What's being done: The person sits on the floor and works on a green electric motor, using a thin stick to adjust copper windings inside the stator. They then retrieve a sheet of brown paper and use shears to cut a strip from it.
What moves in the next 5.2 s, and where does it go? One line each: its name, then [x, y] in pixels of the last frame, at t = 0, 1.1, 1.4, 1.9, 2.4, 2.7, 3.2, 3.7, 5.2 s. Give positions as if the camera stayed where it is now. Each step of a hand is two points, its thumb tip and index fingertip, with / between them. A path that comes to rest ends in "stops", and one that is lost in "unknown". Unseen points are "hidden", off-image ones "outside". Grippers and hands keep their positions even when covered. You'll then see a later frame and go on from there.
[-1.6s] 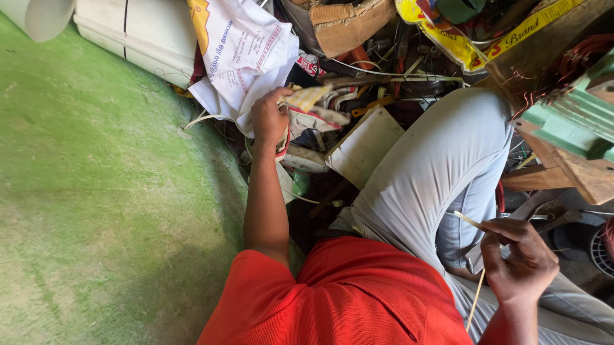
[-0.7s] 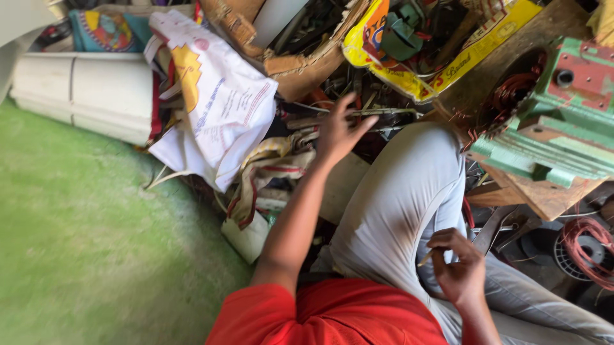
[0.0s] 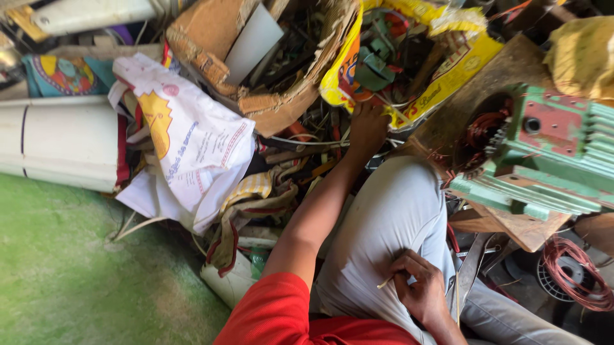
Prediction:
brown printed paper sheet: hidden hidden outside [331, 66] [344, 119] [344, 121] [360, 125] [352, 129] [35, 95]
small folded paper strip: [386, 282] [377, 258] [378, 258] [397, 285] [362, 223] [338, 208] [332, 210] [339, 233] hidden
left hand: [388, 122]/[389, 120] outside outside [272, 140]/[241, 110] [351, 237]/[306, 203] [344, 224]/[300, 194] [343, 221]/[298, 186] [350, 234]/[314, 196] outside
right hand: [401, 272]/[395, 271] [391, 268]/[397, 265] [389, 269]/[397, 265] [411, 293]/[414, 290] [376, 246]/[382, 245] [359, 259]/[351, 238] [355, 271]/[370, 241] [368, 243]/[365, 241] [369, 231]/[371, 220]

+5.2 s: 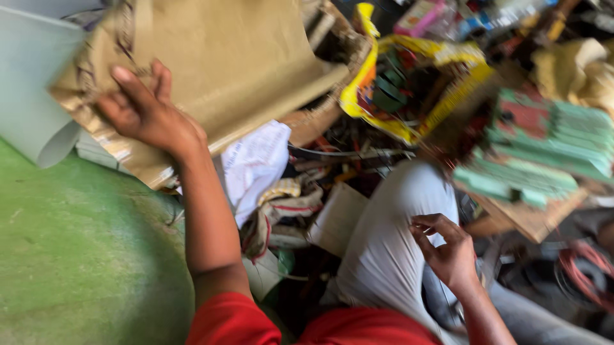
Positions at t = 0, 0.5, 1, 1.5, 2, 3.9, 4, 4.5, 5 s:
brown printed paper sheet: [197, 72] [140, 65] [194, 52] [214, 61] [217, 58] [269, 31] [286, 43] [538, 93] [600, 212]
large metal shears: hidden hidden hidden hidden [344, 67] [455, 215] [451, 247] [395, 303] [431, 326]
small folded paper strip: hidden hidden hidden hidden hidden hidden hidden outside [438, 122]
left hand: [117, 75]/[129, 93] [69, 142]/[53, 149] [98, 128]/[84, 138] [101, 133]/[96, 143] [115, 112]/[101, 122] [164, 83]/[143, 84] [225, 64]/[201, 57] [431, 89]/[457, 48] [437, 142]/[443, 139]
right hand: [413, 229]/[417, 219] [360, 141]/[362, 130] [369, 100]/[367, 91] [343, 100]/[340, 93] [346, 88]/[346, 86] [446, 212]/[455, 192] [434, 243]/[436, 228] [390, 316]/[399, 308] outside/[429, 327]

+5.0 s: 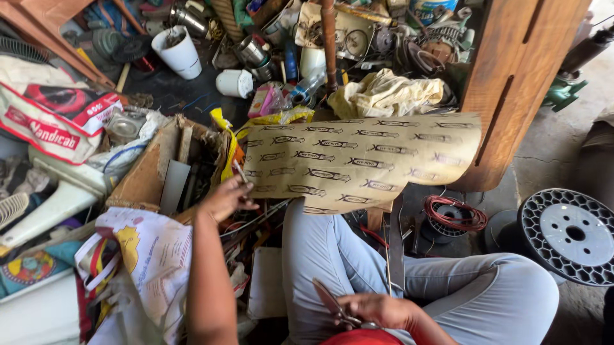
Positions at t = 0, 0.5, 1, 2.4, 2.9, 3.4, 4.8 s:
brown printed paper sheet: [360, 158] [353, 172] [353, 194] [344, 133] [347, 145] [346, 140] [334, 153]
large metal shears: [338, 309] [348, 303] [352, 330] [344, 176] [359, 178] [363, 171] [426, 196]
small folded paper strip: [240, 172] [259, 121] [278, 67] [301, 212] [314, 220] [331, 249] [351, 201]
left hand: [249, 185]/[254, 179] [263, 104]/[264, 89] [276, 84]/[272, 73] [302, 216]/[303, 203] [329, 223]/[322, 215] [345, 262]/[320, 239] [351, 215]/[344, 192]
right hand: [356, 312]/[339, 310] [369, 314]/[350, 306] [364, 314]/[351, 308] [339, 201]/[366, 180] [346, 200]/[372, 181] [347, 195]/[372, 175] [367, 211]/[398, 202]

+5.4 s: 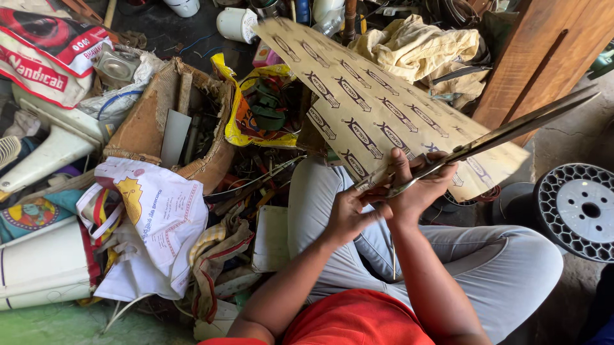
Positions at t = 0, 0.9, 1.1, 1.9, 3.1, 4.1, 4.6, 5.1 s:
brown printed paper sheet: [379, 115] [370, 118] [371, 118] [359, 115] [362, 120] [363, 120] [361, 118] [358, 118]
large metal shears: [470, 149] [433, 163] [427, 165] [374, 214] [361, 188] [373, 183] stops
small folded paper strip: [372, 180] [339, 179] [341, 169] [321, 155] [315, 157] [335, 159] stops
left hand: [386, 209]/[385, 186] [351, 180]/[355, 172] [351, 170]/[349, 164] [320, 156]/[312, 153] [322, 160]/[290, 147] [329, 161]/[322, 156] [331, 161]/[324, 160] [328, 161]/[319, 156]
right hand: [397, 150]/[427, 160] [368, 169]/[395, 170] [372, 186]/[395, 176] [359, 252]/[367, 220] [343, 222]/[354, 202] [358, 223]/[368, 197] [353, 222]/[366, 191] [353, 223]/[364, 193]

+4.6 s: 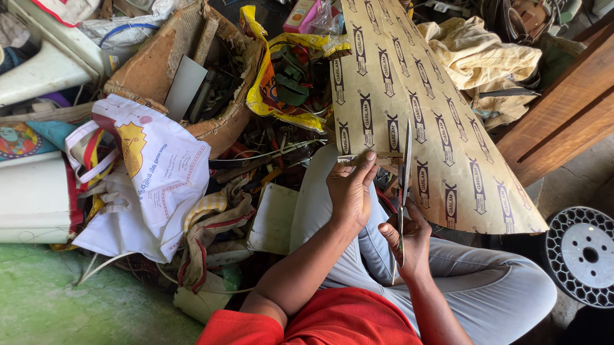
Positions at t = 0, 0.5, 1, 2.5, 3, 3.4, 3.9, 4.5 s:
brown printed paper sheet: [414, 120] [413, 120] [415, 119] [415, 118] [421, 120] [420, 121] [426, 128] [422, 140]
small folded paper strip: [374, 156] [375, 156] [377, 155] [378, 156] [380, 160] [379, 163] [381, 170] [375, 185]
left hand: [371, 157]/[363, 155] [370, 157]/[361, 149] [373, 156]/[361, 145] [373, 157]/[363, 147] [376, 161]/[366, 148] [375, 164]/[365, 151] [377, 170]/[368, 158] [373, 183]/[363, 170]
right hand: [378, 226]/[393, 196] [378, 227]/[391, 198] [378, 228]/[392, 196] [382, 231]/[389, 205] [382, 233]/[390, 211] [385, 233]/[389, 203] [389, 231]/[393, 193] [389, 233]/[387, 197]

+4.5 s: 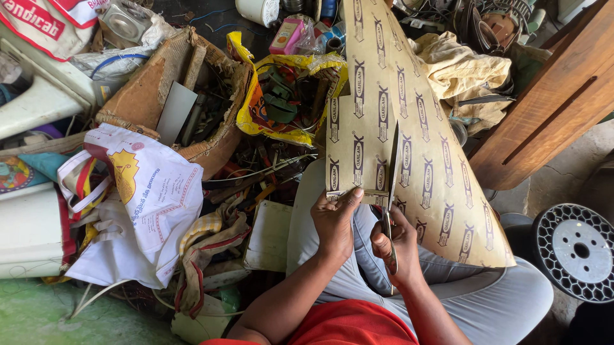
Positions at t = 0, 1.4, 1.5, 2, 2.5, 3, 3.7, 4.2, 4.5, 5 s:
brown printed paper sheet: [401, 149] [409, 147] [414, 148] [434, 125] [327, 121] [333, 146] [329, 143] [330, 141] [327, 141] [325, 142]
large metal shears: [390, 198] [398, 204] [401, 210] [447, 202] [400, 234] [374, 230] [365, 221] [364, 219] stops
left hand: [358, 192]/[349, 180] [349, 196]/[328, 143] [361, 178]/[347, 131] [408, 118]/[403, 111] [355, 154]/[341, 137] [349, 185]/[339, 175] [341, 183]/[337, 179] stops
right hand: [377, 240]/[374, 204] [381, 245]/[383, 219] [385, 252]/[389, 221] [422, 249]/[445, 207] [392, 281]/[395, 235] [362, 272]/[369, 230] [353, 270]/[358, 226] [363, 263]/[350, 220] stops

